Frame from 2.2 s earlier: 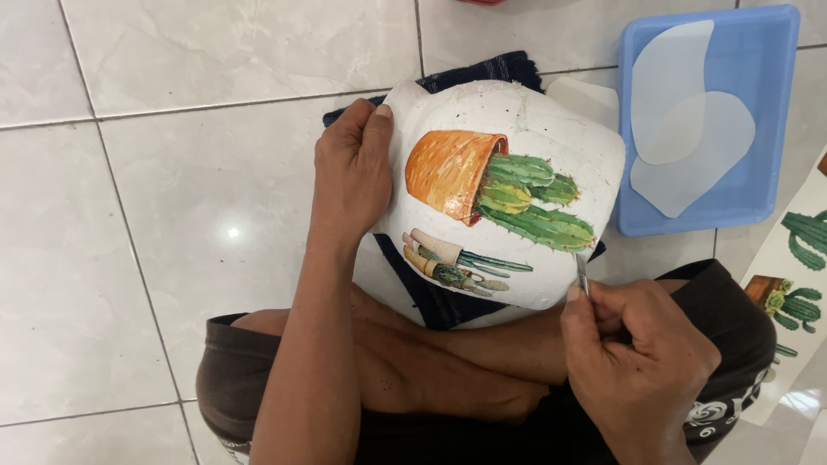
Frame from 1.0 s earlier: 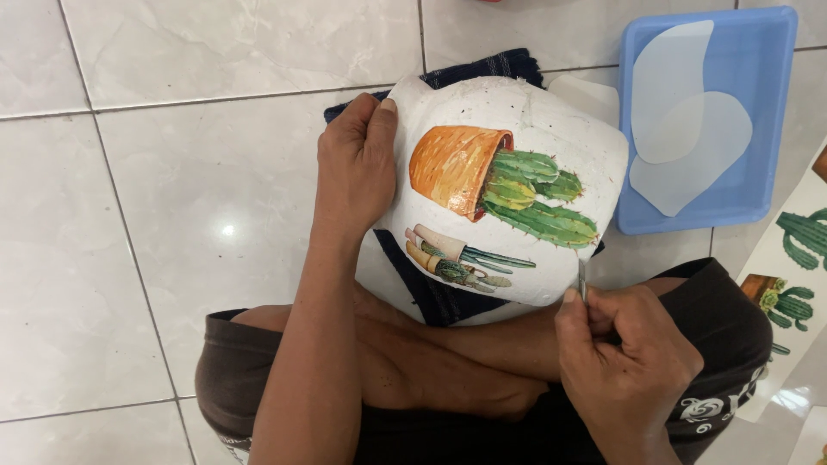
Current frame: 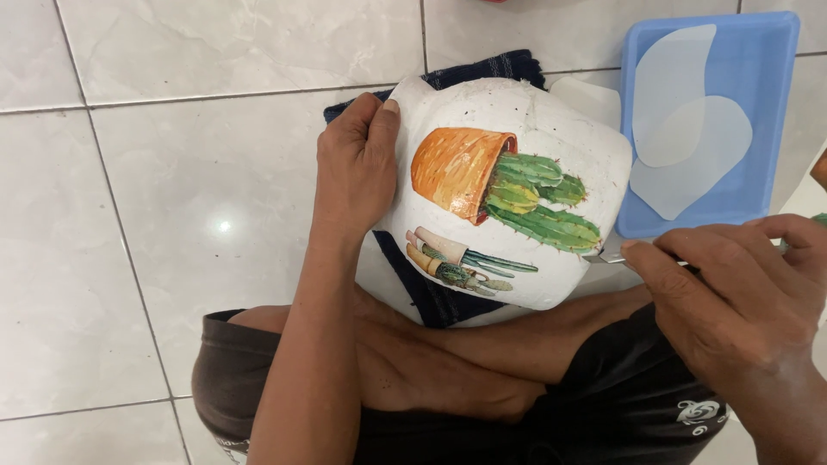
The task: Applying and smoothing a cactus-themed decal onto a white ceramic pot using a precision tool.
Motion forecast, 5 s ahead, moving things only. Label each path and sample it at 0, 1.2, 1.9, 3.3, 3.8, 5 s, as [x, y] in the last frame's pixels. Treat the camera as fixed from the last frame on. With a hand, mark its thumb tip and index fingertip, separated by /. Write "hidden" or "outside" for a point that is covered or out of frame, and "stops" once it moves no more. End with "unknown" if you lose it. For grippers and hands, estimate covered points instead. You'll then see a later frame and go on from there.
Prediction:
slim metal craft knife: [620, 258] [621, 248] [620, 261] [619, 271] [616, 272] [597, 269]
right hand: [659, 240]/[630, 253] [671, 227]/[638, 234] [640, 262]/[637, 255] [609, 265]/[623, 266] [611, 262]/[621, 268] [590, 269]/[600, 271]

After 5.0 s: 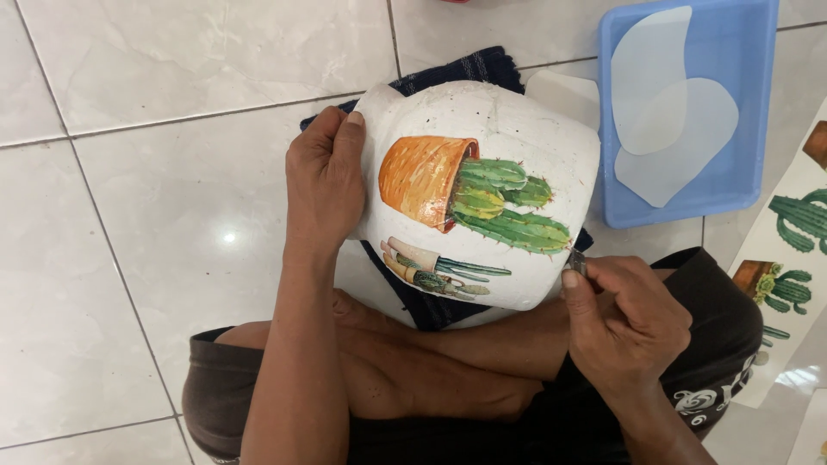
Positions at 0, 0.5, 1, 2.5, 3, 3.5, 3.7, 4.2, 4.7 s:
slim metal craft knife: [576, 266] [567, 283] [557, 322] [567, 293] [564, 281] [571, 275] [567, 276] [577, 276] [578, 264]
right hand: [569, 267]/[580, 269] [562, 274]/[563, 281] [553, 285]/[557, 297] [562, 297]/[562, 311] [557, 291]/[557, 298] [566, 288]/[565, 294] [561, 292]/[561, 297] [581, 281]/[590, 273] [584, 263]/[590, 252]

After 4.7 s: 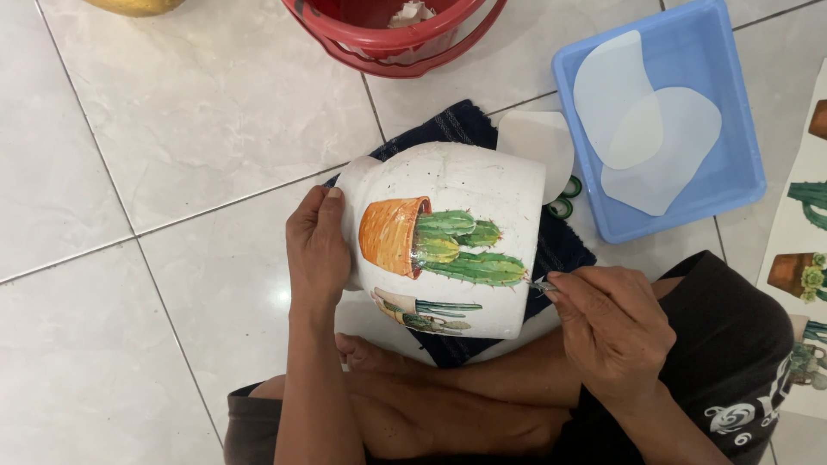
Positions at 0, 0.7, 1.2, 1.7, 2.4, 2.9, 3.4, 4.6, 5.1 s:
right hand: [553, 287]/[555, 276] [557, 292]/[566, 279] [546, 297]/[551, 286] [540, 307]/[545, 299] [540, 304]/[543, 303] [535, 304]/[532, 309] [538, 304]/[539, 309] [534, 307]/[526, 313] [553, 297]/[560, 289]

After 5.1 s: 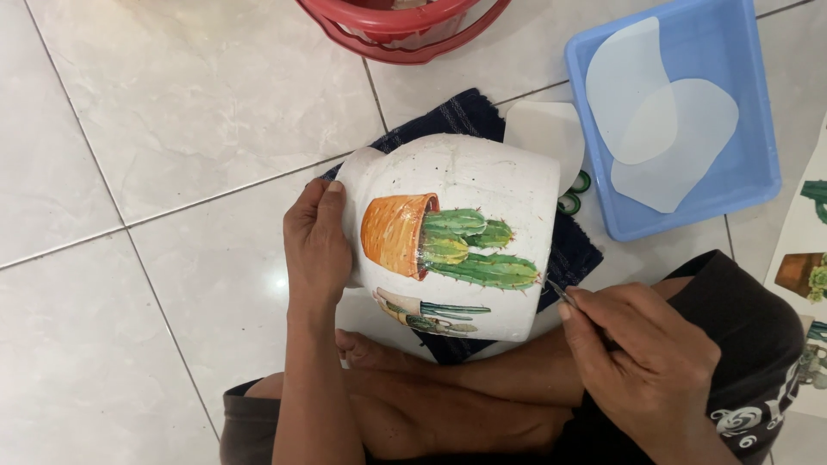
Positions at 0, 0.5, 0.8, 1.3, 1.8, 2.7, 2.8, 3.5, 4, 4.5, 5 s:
slim metal craft knife: [566, 298] [562, 304] [559, 302] [558, 306] [567, 295] [559, 289] [559, 289] [565, 295] [564, 294] [556, 297] [572, 277]
right hand: [565, 300]/[573, 291] [566, 310]/[568, 304] [563, 307]/[563, 310] [566, 313]/[562, 320] [575, 301]/[576, 295] [567, 298]/[567, 295] [568, 299]/[564, 294] [577, 306]/[575, 316] [569, 297]/[569, 297] [552, 306]/[554, 313] [584, 284]/[584, 267]

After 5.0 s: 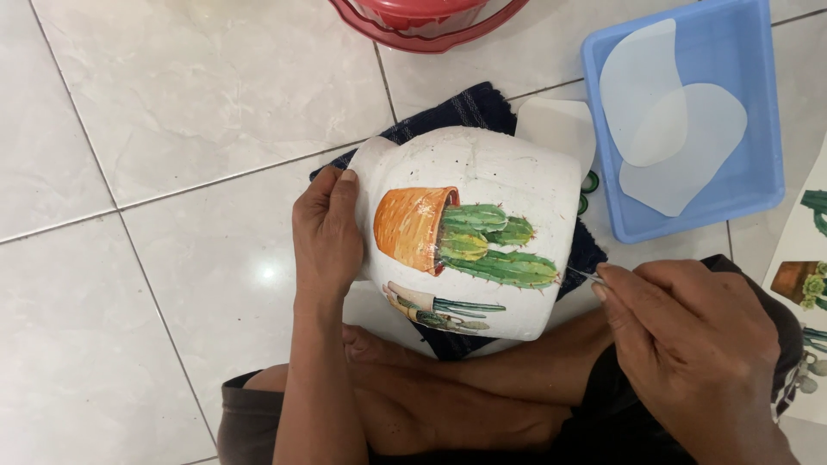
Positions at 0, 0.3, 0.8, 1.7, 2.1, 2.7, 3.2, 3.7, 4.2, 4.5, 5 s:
slim metal craft knife: [591, 276] [614, 261] [571, 294] [565, 279] [568, 279] [565, 281] [567, 291] [592, 312] [596, 313] [600, 308] [623, 304]
right hand: [603, 284]/[604, 267] [610, 276]/[606, 272] [573, 308]/[559, 306] [565, 287]/[560, 281] [569, 286]/[563, 277] [562, 283]/[558, 276] [569, 301]/[565, 293] [561, 271]/[552, 274] [582, 259]/[566, 273] [563, 266]/[555, 274] [589, 259]/[576, 267]

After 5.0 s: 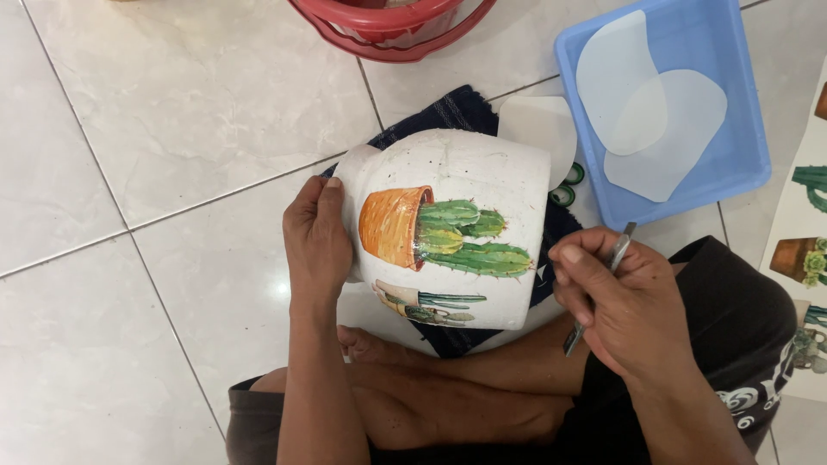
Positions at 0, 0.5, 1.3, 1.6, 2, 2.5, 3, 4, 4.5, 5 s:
white ceramic pot with cactus decals: [446, 229] [441, 226] [441, 226] [441, 226] [441, 226] [441, 222] [441, 224] [439, 210] stops
slim metal craft knife: [600, 288] [634, 369] [636, 363] [615, 322] [595, 307] [592, 305] [592, 300] [575, 278] [555, 269] [553, 269]
left hand: [332, 183]/[325, 221] [358, 252]/[321, 206] [438, 219]/[447, 251] outside outside [548, 294]/[545, 258] [558, 301]/[547, 273] [550, 298]/[513, 245] [543, 296]/[514, 246] [540, 296]/[511, 247]
right hand: [565, 247]/[553, 255] [668, 294]/[555, 299] [632, 305]/[554, 299] [613, 266]/[553, 271] [585, 261]/[540, 265] [584, 258]/[544, 260] [586, 255]/[548, 247] [581, 287]/[588, 277] [562, 278]/[566, 269] [559, 275]/[564, 269]

